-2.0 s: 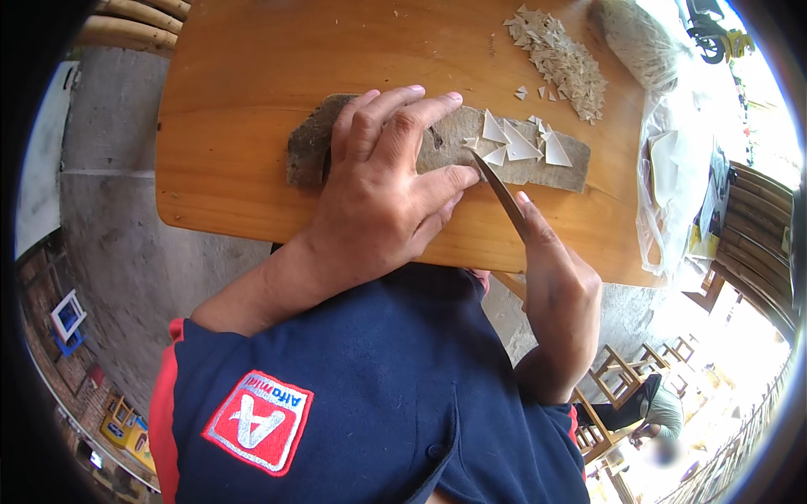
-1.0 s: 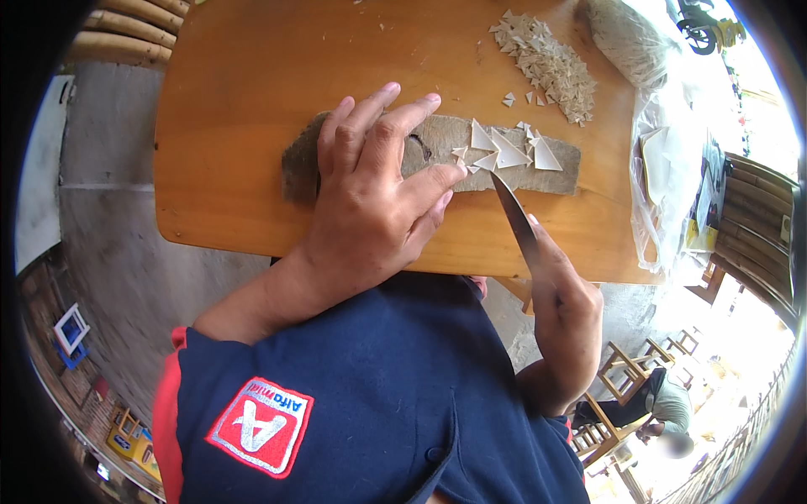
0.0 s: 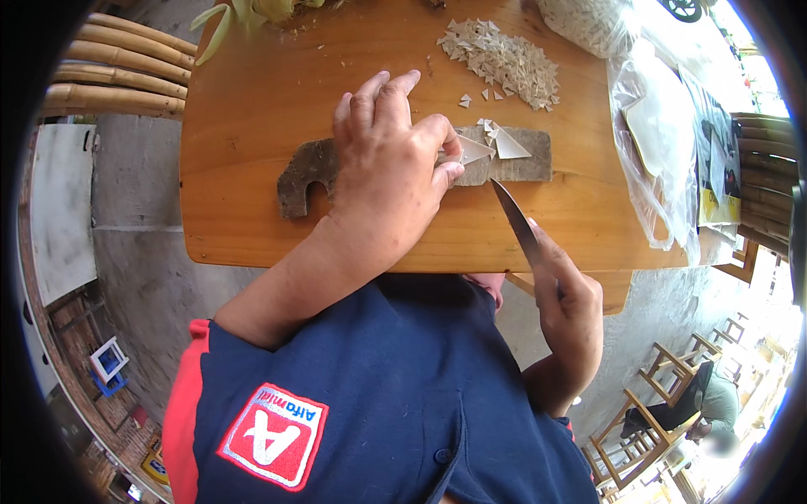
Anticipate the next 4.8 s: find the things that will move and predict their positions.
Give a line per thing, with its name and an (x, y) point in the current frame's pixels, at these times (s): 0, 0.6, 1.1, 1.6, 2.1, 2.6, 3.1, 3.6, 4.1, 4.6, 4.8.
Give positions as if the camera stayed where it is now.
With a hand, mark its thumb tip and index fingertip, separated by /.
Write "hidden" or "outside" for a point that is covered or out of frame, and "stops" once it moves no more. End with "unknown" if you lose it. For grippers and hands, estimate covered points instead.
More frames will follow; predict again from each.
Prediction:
kitchen knife: (525, 232) (518, 234) (461, 216) (495, 202) (468, 202) (469, 203) (484, 216) (472, 218) (475, 215) (487, 230) (492, 231)
left hand: (447, 163)/(441, 144) (450, 160)/(442, 150) (403, 164)/(386, 157) (421, 168)/(417, 159) (405, 186)/(417, 168) (406, 186)/(416, 170) (406, 192)/(415, 166) (409, 199)/(420, 172) (408, 201)/(420, 172) (408, 175)/(418, 151) (424, 156)/(429, 138)
right hand: (538, 272)/(532, 222) (531, 262)/(525, 220) (491, 253)/(464, 194) (517, 233)/(502, 182) (494, 240)/(471, 179) (498, 249)/(468, 182) (502, 256)/(493, 199) (492, 264)/(475, 195) (507, 263)/(476, 195) (505, 268)/(492, 211) (508, 268)/(497, 216)

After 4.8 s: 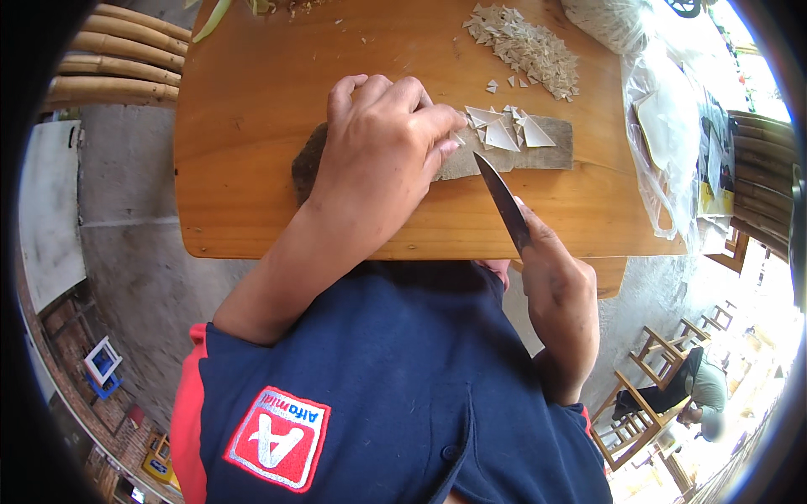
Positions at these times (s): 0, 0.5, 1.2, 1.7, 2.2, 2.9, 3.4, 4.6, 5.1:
kitchen knife: (513, 217) (516, 222) (482, 199) (501, 188) (495, 177) (501, 177) (507, 207) (471, 187) (516, 178)
medium white triangular chip: (482, 117) (482, 117) (482, 117) (482, 117) (482, 117) (482, 117) (482, 117) (448, 93) (452, 130)
left hand: (449, 140)/(455, 122) (443, 134)/(444, 123) (431, 119)/(417, 107) (429, 128)/(435, 115) (409, 161)/(438, 132) (410, 165)/(443, 132) (413, 172)/(445, 140) (437, 95)/(435, 86) (438, 135)/(439, 123)
right hand: (528, 254)/(519, 203) (533, 256)/(523, 208) (505, 235)/(493, 185) (519, 218)/(511, 168) (516, 212)/(500, 159) (530, 218)/(507, 163) (524, 243)/(515, 190) (495, 218)/(482, 175) (528, 206)/(523, 159)

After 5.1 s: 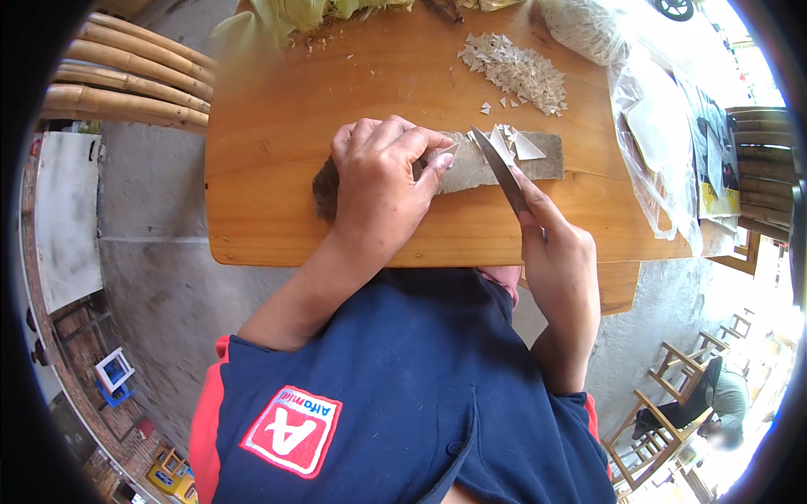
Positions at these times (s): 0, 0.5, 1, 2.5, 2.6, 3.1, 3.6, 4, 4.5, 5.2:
kitchen knife: (512, 190) (480, 197) (478, 197) (490, 204) (492, 192) (499, 191) (500, 190) (494, 185) (504, 207) (498, 207)
left hand: (439, 155)/(440, 144) (430, 191)/(444, 163) (428, 192)/(438, 167) (416, 186)/(440, 160) (417, 187)/(440, 158) (422, 194)/(439, 167) (419, 197)/(445, 162) (419, 197)/(442, 162) (425, 187)/(442, 158) (432, 186)/(447, 155)
right hand: (525, 215)/(517, 172) (499, 231)/(488, 178) (500, 243)/(483, 179) (516, 242)/(498, 189) (522, 227)/(500, 181) (535, 219)/(497, 175) (539, 223)/(496, 175) (535, 219)/(493, 168) (528, 236)/(505, 189) (515, 248)/(504, 186)

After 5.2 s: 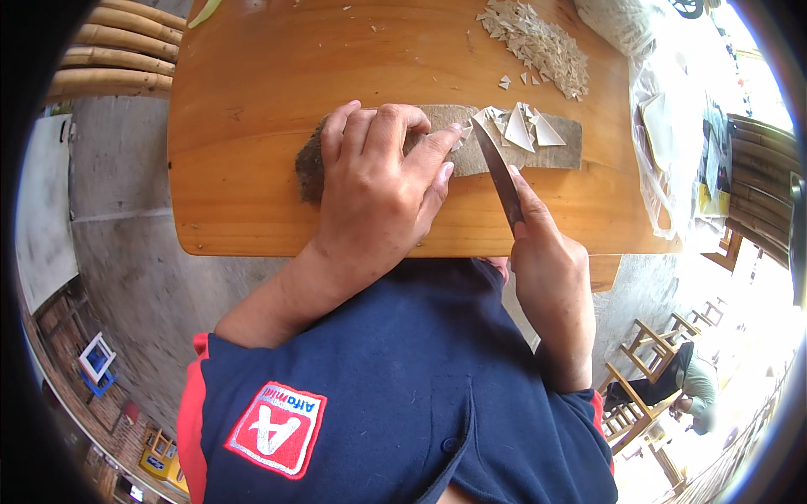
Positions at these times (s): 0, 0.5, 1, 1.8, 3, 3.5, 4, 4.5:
kitchen knife: (507, 193) (494, 188) (487, 195) (502, 197) (522, 170) (520, 176) (563, 201) (569, 213)
left hand: (436, 165)/(457, 131) (438, 168)/(458, 136) (435, 170)/(455, 136) (433, 180)/(444, 146) (430, 182)/(456, 149) (424, 180)/(452, 149) (493, 139)/(498, 104) (512, 127)/(506, 97)
right hand: (521, 237)/(516, 171) (509, 229)/(499, 168) (496, 253)/(501, 176) (517, 241)/(510, 176) (557, 190)/(519, 149) (557, 205)/(519, 159) (573, 228)/(567, 188) (573, 236)/(569, 204)

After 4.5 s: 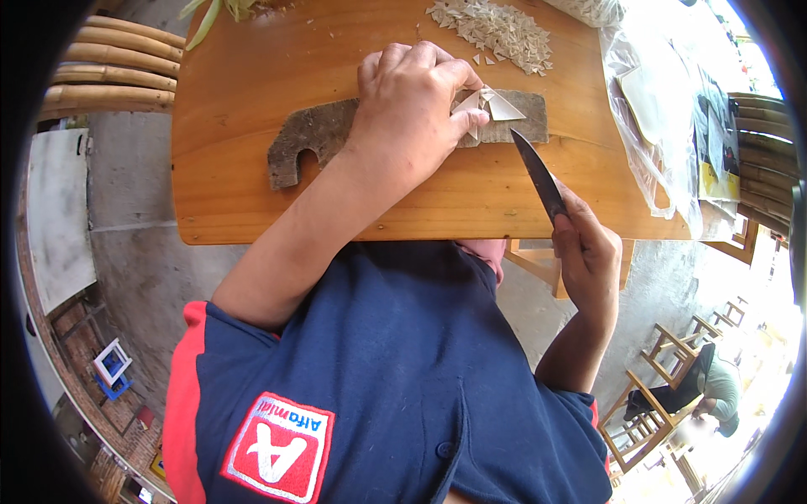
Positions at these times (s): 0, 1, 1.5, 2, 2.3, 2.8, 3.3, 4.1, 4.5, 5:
kitchen knife: (550, 194) (493, 180) (489, 136) (494, 159) (504, 146) (493, 160) (475, 161) (487, 185) (487, 185) (482, 166)
left hand: (476, 110)/(467, 82) (434, 71)/(431, 69) (403, 118)/(408, 100) (408, 134)/(419, 110) (423, 184)/(423, 134) (419, 182)/(430, 130) (423, 184)/(430, 133) (420, 181)/(428, 126) (417, 175)/(423, 127) (413, 175)/(423, 137)
right hand: (558, 219)/(548, 185) (506, 215)/(492, 167) (507, 164)/(495, 120) (514, 189)/(493, 135) (539, 175)/(496, 126) (529, 197)/(492, 135) (507, 207)/(472, 136) (498, 226)/(491, 154) (508, 221)/(488, 155) (522, 205)/(477, 148)

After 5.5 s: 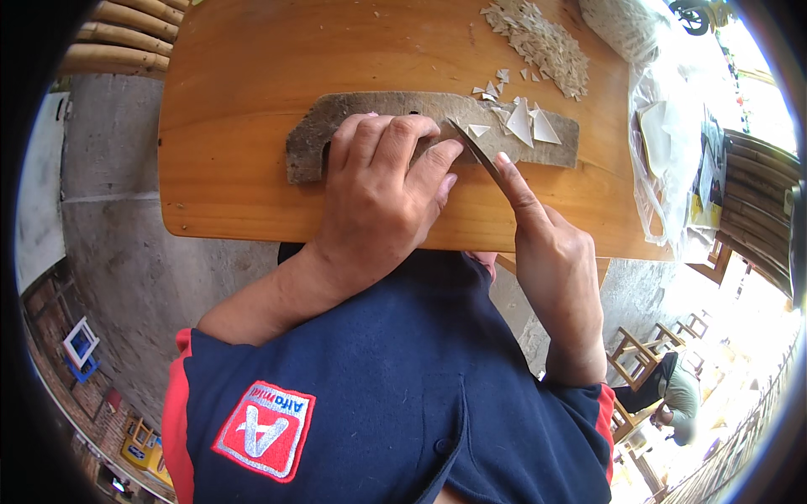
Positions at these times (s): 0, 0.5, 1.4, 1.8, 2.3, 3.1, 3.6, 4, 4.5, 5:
kitchen knife: (497, 176) (521, 195) (482, 178) (491, 211) (468, 186) (564, 204) (499, 189) (513, 163) (531, 153) (501, 173)
large white triangular chip: (520, 123) (520, 123) (520, 123) (520, 123) (520, 123) (510, 128) (435, 128) (440, 140) (461, 137) (468, 140)
left hand: (441, 178)/(456, 144) (456, 167)/(478, 121) (446, 173)/(472, 129) (444, 167)/(466, 117) (423, 141)/(446, 85) (500, 108)/(496, 88) (431, 100)/(432, 93) (445, 119)/(454, 109) (463, 117)/(470, 104) (429, 162)/(451, 131)
right hand: (516, 228)/(500, 156) (532, 238)/(527, 175) (481, 238)/(507, 152) (492, 256)/(511, 185) (488, 238)/(480, 169) (562, 230)/(573, 186) (506, 230)/(514, 168) (530, 185)/(524, 133) (542, 176)/(541, 128) (529, 212)/(505, 154)

